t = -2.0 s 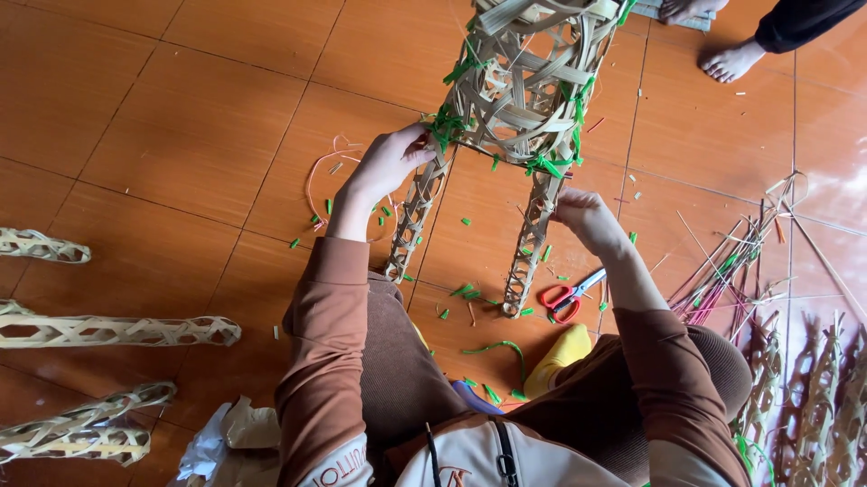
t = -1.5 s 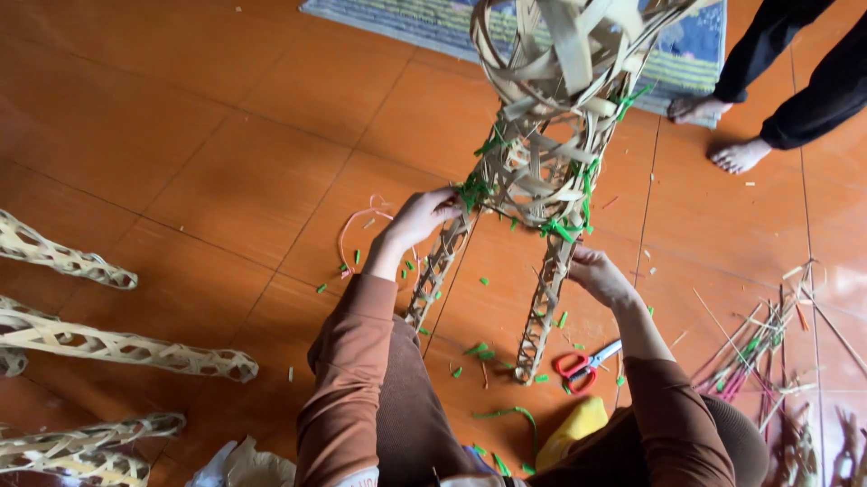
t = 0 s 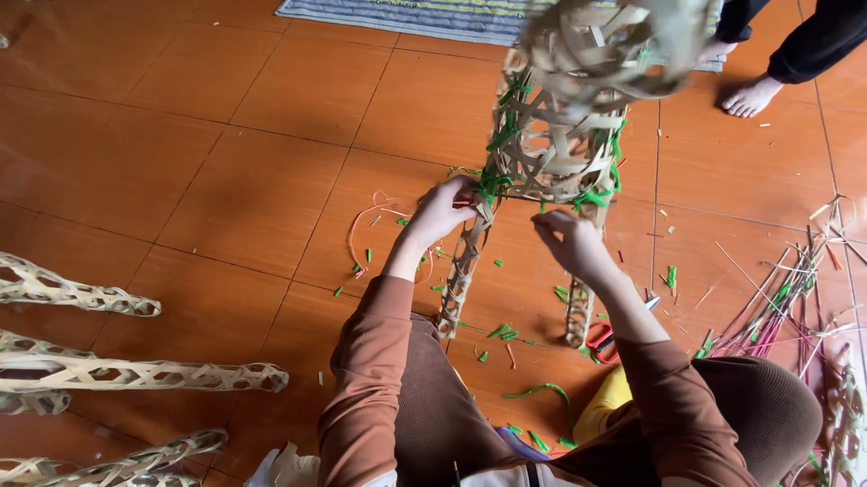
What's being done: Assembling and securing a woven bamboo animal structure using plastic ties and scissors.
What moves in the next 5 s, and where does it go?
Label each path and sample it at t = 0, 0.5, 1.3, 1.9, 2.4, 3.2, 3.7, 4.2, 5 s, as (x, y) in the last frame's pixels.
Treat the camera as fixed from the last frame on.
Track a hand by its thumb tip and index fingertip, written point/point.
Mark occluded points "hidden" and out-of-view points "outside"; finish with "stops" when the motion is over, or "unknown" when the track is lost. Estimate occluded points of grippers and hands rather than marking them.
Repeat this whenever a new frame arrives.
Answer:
woven bamboo animal with green ties: (555, 129) (549, 126) (553, 126) (547, 128) (545, 128) (539, 122) (540, 121) (530, 140) (536, 140)
left hand: (479, 210)/(481, 187) (484, 214)/(486, 198) (488, 216)/(491, 195) (493, 214)/(488, 202) (498, 214)/(488, 202) (489, 211)/(479, 208) (489, 211)/(477, 208) (471, 251)/(452, 219) (472, 238)/(454, 198)
right hand: (537, 227)/(535, 224) (488, 223)/(500, 216) (486, 219)/(501, 225) (487, 221)/(495, 229) (489, 219)/(497, 226) (477, 216)/(493, 217) (479, 222)/(490, 221) (612, 261)/(611, 256) (568, 252)/(581, 214)

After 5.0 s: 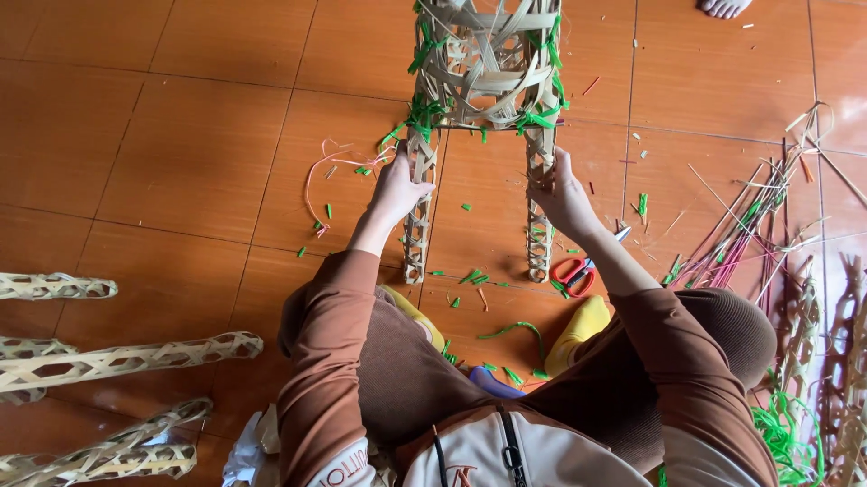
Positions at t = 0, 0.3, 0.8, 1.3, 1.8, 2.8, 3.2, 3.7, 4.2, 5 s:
woven bamboo animal with green ties: (488, 65) (491, 60) (488, 54) (489, 51) (495, 53) (545, 17) (532, 33) (501, 52) (499, 46) (495, 75)
left hand: (430, 186)/(405, 143) (430, 192)/(406, 147) (415, 183)/(401, 145) (505, 189)/(510, 176) (488, 224)/(489, 225) (422, 158)/(402, 132) (475, 193)/(480, 178) (473, 191)/(461, 192) (431, 189)/(414, 176) (380, 106)/(394, 101)
right hand: (533, 191)/(544, 148) (526, 203)/(552, 144) (519, 205)/(532, 178) (517, 198)/(544, 156) (520, 198)/(540, 159) (484, 218)/(504, 194) (463, 228)/(496, 179) (453, 245)/(476, 189) (550, 180)/(580, 166) (560, 163)/(602, 149)

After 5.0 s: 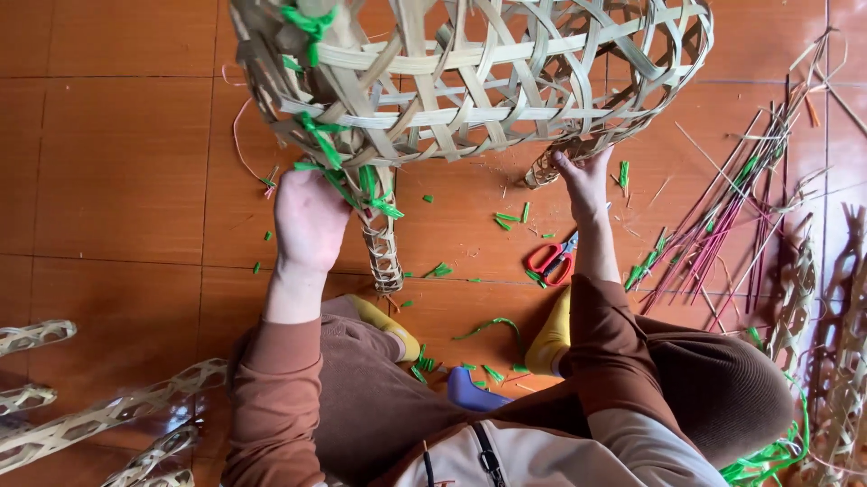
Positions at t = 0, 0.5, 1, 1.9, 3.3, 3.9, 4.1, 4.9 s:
woven bamboo animal with green ties: (461, 78) (452, 82) (436, 92) (444, 130) (440, 104) (456, 100) stops
left hand: (308, 159)/(325, 153) (297, 148)/(316, 142) (284, 148)/(302, 137) (281, 179)/(295, 165) (273, 147)/(295, 130) (275, 154)/(313, 131) (275, 149)/(313, 133) (283, 133)/(323, 123)
right hand: (554, 153)/(605, 129) (543, 153)/(575, 131) (553, 191)/(571, 160) (554, 175)/(558, 153) (525, 217)/(569, 180) (551, 183)/(609, 161) (554, 179)/(610, 158) (542, 190)/(587, 167)

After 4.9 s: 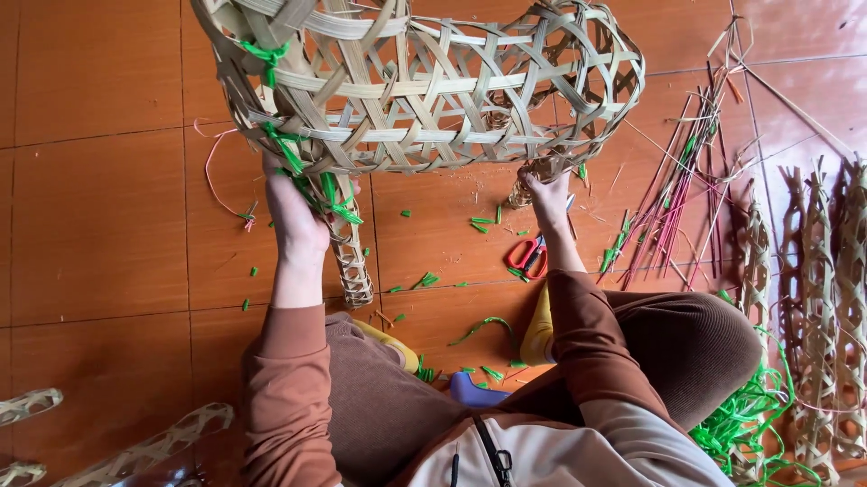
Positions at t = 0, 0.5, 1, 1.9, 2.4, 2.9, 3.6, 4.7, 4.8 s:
woven bamboo animal with green ties: (420, 95) (424, 91) (425, 91) (468, 44) (441, 97) (448, 97) (434, 102) (434, 112) (434, 111)
left hand: (266, 137)/(301, 128) (264, 129)/(299, 116) (277, 168)/(302, 178) (444, 224)/(429, 182) (507, 272)/(471, 236) (490, 262)/(495, 261) (486, 279)/(491, 269) (481, 291)/(468, 273) (481, 297)/(467, 283)
right hand: (513, 179)/(551, 153) (516, 166)/(540, 146) (516, 166)/(539, 143) (492, 154)/(520, 142) (458, 164)/(485, 190) (474, 136)/(493, 88) (449, 142)/(462, 89) (454, 129)/(460, 79) (453, 128)/(460, 80)

